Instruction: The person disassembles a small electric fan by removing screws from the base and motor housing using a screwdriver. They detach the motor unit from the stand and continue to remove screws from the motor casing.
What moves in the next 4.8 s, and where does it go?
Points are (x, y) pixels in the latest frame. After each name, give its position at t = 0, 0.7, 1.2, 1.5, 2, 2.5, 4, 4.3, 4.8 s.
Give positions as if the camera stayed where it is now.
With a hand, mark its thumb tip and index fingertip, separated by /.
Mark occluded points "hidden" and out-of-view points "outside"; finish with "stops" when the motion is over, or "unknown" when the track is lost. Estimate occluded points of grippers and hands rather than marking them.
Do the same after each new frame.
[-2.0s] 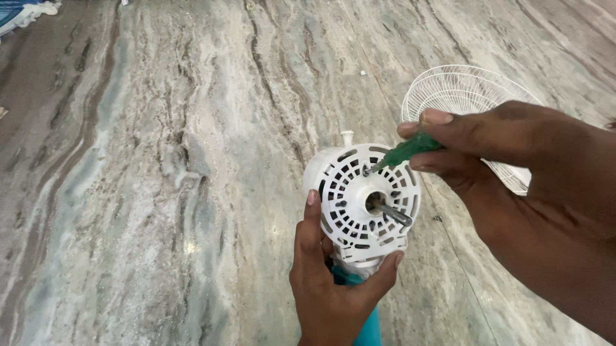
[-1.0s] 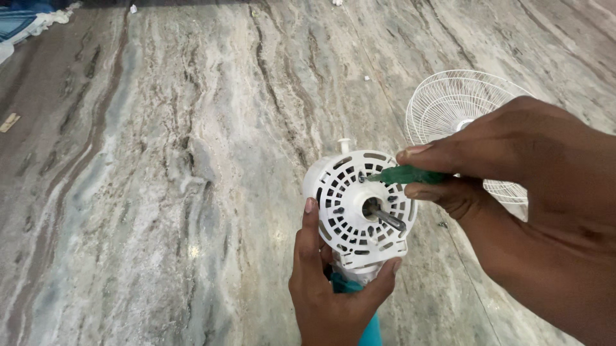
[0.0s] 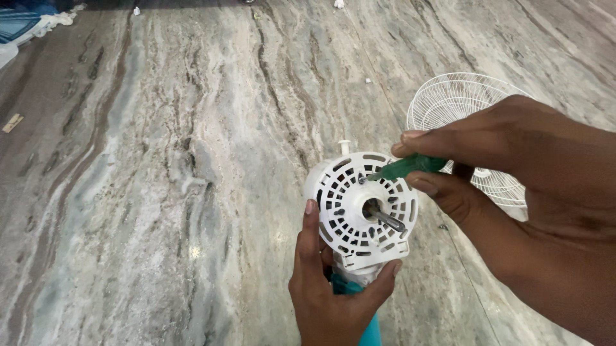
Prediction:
white fan motor on teal stand: (362, 216) (366, 215) (364, 215) (362, 213) (366, 216) (364, 215) (380, 219) (381, 220) (368, 218)
green screwdriver: (405, 168) (424, 176) (424, 167) (420, 176) (434, 178) (414, 152) (427, 165) (420, 179) (421, 158)
left hand: (392, 264)/(308, 200) (399, 263)/(313, 199) (395, 263)/(310, 198) (392, 260)/(305, 198) (395, 264)/(306, 202) (391, 260)/(294, 202) (410, 272)/(331, 205) (414, 272)/(332, 205) (387, 263)/(312, 201)
right hand: (415, 183)/(409, 143) (416, 185)/(456, 168) (413, 191)/(444, 171) (414, 203)/(452, 187) (411, 193)/(471, 206) (422, 170)/(425, 120) (438, 170)/(425, 128) (420, 182)/(412, 155) (445, 157)/(420, 133)

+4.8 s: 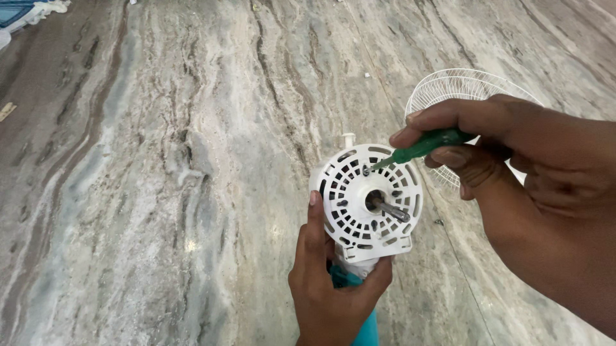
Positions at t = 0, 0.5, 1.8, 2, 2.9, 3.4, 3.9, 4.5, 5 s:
white fan motor on teal stand: (366, 210) (363, 209) (337, 200) (313, 195) (317, 195) (289, 197) (291, 196) (292, 196) (299, 196)
green screwdriver: (420, 148) (415, 150) (481, 158) (485, 220) hidden hidden hidden hidden hidden
left hand: (384, 255)/(310, 192) (383, 253)/(308, 193) (359, 239)/(284, 186) (341, 234)/(262, 189) (334, 225)/(260, 192) (314, 245)/(309, 256) (310, 246)/(322, 244) (283, 228)/(309, 234) (332, 244)/(328, 246)
right hand: (443, 147)/(419, 123) (436, 154)/(418, 133) (503, 136)/(509, 147) (468, 202)/(469, 204) (450, 238)/(450, 218) (446, 236)/(447, 220) (445, 227)/(443, 219) (444, 231)/(445, 225) (444, 230)/(446, 230)

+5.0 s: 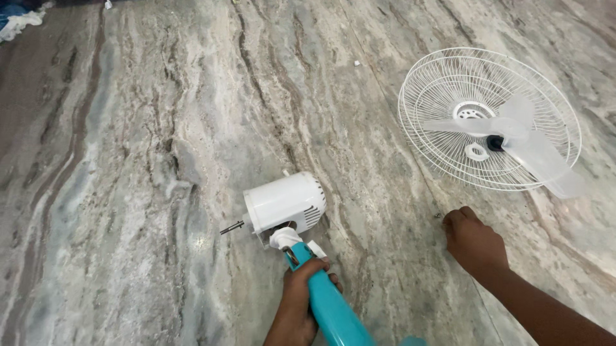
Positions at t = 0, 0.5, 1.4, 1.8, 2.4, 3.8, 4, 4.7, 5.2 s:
white fan motor on teal stand: (285, 209) (284, 189) (403, 231) (383, 236) (366, 221) (349, 231) (369, 236) (367, 244) (369, 244)
green screwdriver: hidden (466, 213) (473, 198) (480, 183) (493, 205) (492, 253) (506, 260) (482, 258) (483, 246)
left hand: (324, 259)/(321, 260) (332, 267)/(317, 248) (431, 318)/(315, 199) (435, 326)/(276, 250) (412, 298)/(283, 229) (407, 303)/(260, 227) (420, 307)/(280, 228) (425, 303)/(296, 224) (428, 303)/(299, 229)
right hand: (447, 228)/(449, 227) (435, 221)/(436, 216) (451, 167)/(416, 143) (429, 162)/(391, 143) (448, 187)/(408, 150) (435, 210)/(412, 170) (453, 210)/(423, 174) (436, 209)/(413, 175) (436, 204)/(418, 170)

